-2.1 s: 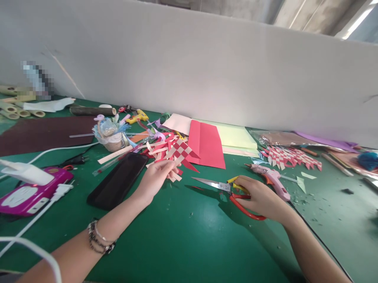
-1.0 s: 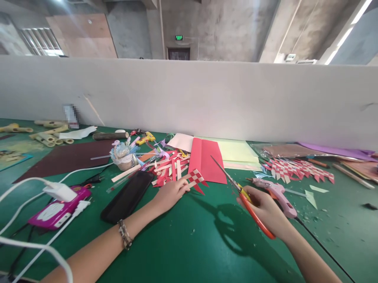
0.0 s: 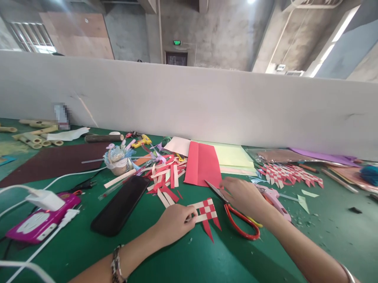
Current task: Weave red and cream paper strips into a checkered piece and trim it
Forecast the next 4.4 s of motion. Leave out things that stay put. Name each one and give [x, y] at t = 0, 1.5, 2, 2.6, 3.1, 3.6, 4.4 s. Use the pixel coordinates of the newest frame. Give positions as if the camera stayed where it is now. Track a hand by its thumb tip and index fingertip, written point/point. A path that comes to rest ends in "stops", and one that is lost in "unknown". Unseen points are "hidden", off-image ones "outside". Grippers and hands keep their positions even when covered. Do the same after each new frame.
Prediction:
red and cream woven paper fish: [207, 210] [202, 218] [203, 216] [201, 210] [205, 209] [210, 241] [215, 245]
creased red paper sheet: [203, 164] [216, 162] stops
pale pinkish cream paper sheet: [178, 146] [192, 141] [190, 141] [190, 140] [195, 146] stops
left hand: [195, 218]/[193, 225] [187, 224]/[187, 227] [185, 226]/[185, 228] [187, 214]/[188, 219] [195, 213]/[191, 222] [208, 219]/[210, 206] [226, 236]/[224, 237]
right hand: [222, 186]/[220, 189] [185, 146]/[187, 143] [181, 148]/[183, 145] [181, 146]/[183, 142] [185, 141]/[183, 142] [225, 206]/[226, 207] [240, 226]/[240, 225]

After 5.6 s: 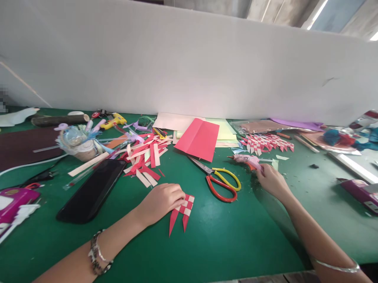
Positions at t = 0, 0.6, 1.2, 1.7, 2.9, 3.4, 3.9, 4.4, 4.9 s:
pink hot glue gun: [251, 162] [228, 163] [214, 177] [214, 177] [216, 176] [214, 178] [215, 177] [216, 177] [219, 173]
left hand: [187, 200]/[183, 204] [183, 203]/[183, 204] [183, 199]/[183, 202] [183, 199]/[184, 202] [183, 198]/[183, 199] [184, 197]/[183, 200] [181, 195]/[182, 199] [182, 197]/[182, 199] [183, 193]/[182, 195]
right hand: [257, 169]/[257, 170] [237, 173]/[237, 168] [219, 189]/[223, 178] [220, 188]/[220, 177] [223, 188]/[224, 180] [221, 190]/[221, 178] [224, 187]/[222, 177] [223, 188]/[223, 177] [224, 187]/[229, 184]

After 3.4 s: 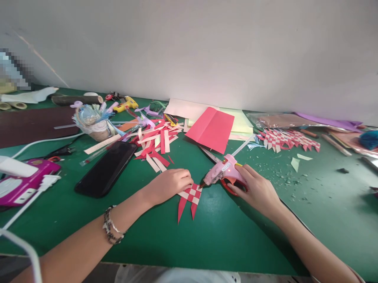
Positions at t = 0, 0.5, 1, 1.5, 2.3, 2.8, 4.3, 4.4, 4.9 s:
pink hot glue gun: [225, 169] [226, 169] [226, 168] [231, 165] [295, 168] [295, 172] stops
left hand: [193, 184]/[190, 187] [189, 183]/[189, 187] [190, 185]/[190, 187] [191, 180]/[191, 183] [196, 184]/[195, 174] [199, 191]/[187, 180] [189, 184]/[190, 180] [189, 184]/[189, 180] [188, 186]/[189, 184]
right hand: [231, 182]/[233, 170] [236, 179]/[234, 169] [234, 181]/[235, 169] [236, 179]/[241, 177] [285, 171]/[291, 171] [204, 195]/[197, 192] [203, 188]/[198, 186] [204, 188]/[199, 188] [205, 189]/[198, 191]

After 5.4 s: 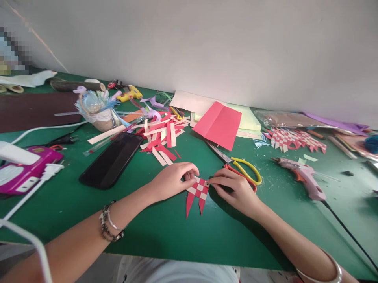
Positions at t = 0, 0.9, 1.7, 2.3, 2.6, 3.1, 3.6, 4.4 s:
red and cream woven paper fish: [200, 188] [200, 188] [200, 185] [207, 163] [212, 168] [206, 174] stops
small googly eye: [207, 183] [207, 183] [206, 178] [201, 153] [206, 160] hidden hidden hidden
left hand: [196, 180]/[197, 179] [195, 181]/[197, 181] [197, 177]/[190, 180] [203, 166]/[190, 171] [208, 173]/[197, 176] [198, 168]/[198, 169] [198, 168]/[197, 172] [199, 169]/[197, 173]
right hand: [216, 185]/[206, 185] [214, 186]/[205, 188] [233, 168]/[227, 171] [216, 181]/[208, 180] [216, 178]/[210, 185] [210, 182]/[206, 190] [210, 183]/[205, 190] [210, 183]/[207, 193]

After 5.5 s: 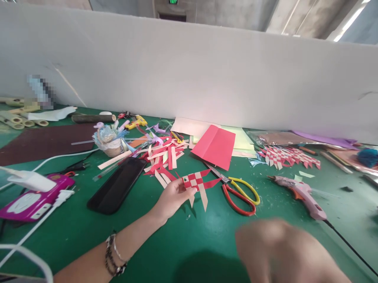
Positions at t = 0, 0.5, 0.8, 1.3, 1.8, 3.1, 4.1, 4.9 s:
red and cream woven paper fish: [193, 182] [190, 179] [189, 182] [196, 187] [197, 190] [195, 189] [195, 176] [197, 175]
small googly eye: [185, 179] [183, 176] [183, 177] [196, 180] hidden hidden [190, 168] [191, 167]
left hand: [198, 188]/[198, 184] [196, 184]/[196, 181] [197, 183]/[195, 185] [199, 192]/[194, 193] [199, 193]/[194, 196] [199, 192]/[195, 195] [196, 183]/[201, 197] [198, 186]/[198, 196]

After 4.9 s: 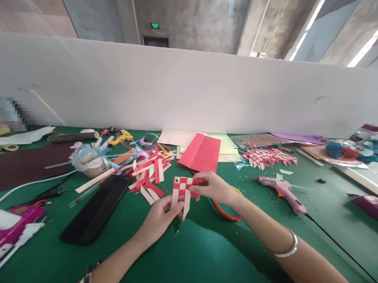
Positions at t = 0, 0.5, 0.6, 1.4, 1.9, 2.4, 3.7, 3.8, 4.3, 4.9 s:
red and cream woven paper fish: [182, 188] [180, 191] [179, 190] [178, 188] [175, 190] [178, 194] [256, 156] stops
small googly eye: [177, 180] [174, 185] [173, 184] [171, 182] [169, 186] [172, 190] hidden hidden hidden hidden
left hand: [184, 199]/[186, 211] [186, 197]/[187, 223] [186, 196]/[186, 222] [183, 193]/[183, 217] [180, 195]/[188, 205] [183, 196]/[192, 210] [176, 191]/[186, 202] [176, 190]/[184, 199] stops
right hand: [188, 190]/[192, 193] [255, 153]/[252, 150] [254, 156]/[252, 155] [270, 140]/[268, 139] [259, 143]/[257, 144] [238, 137]/[235, 140] unknown

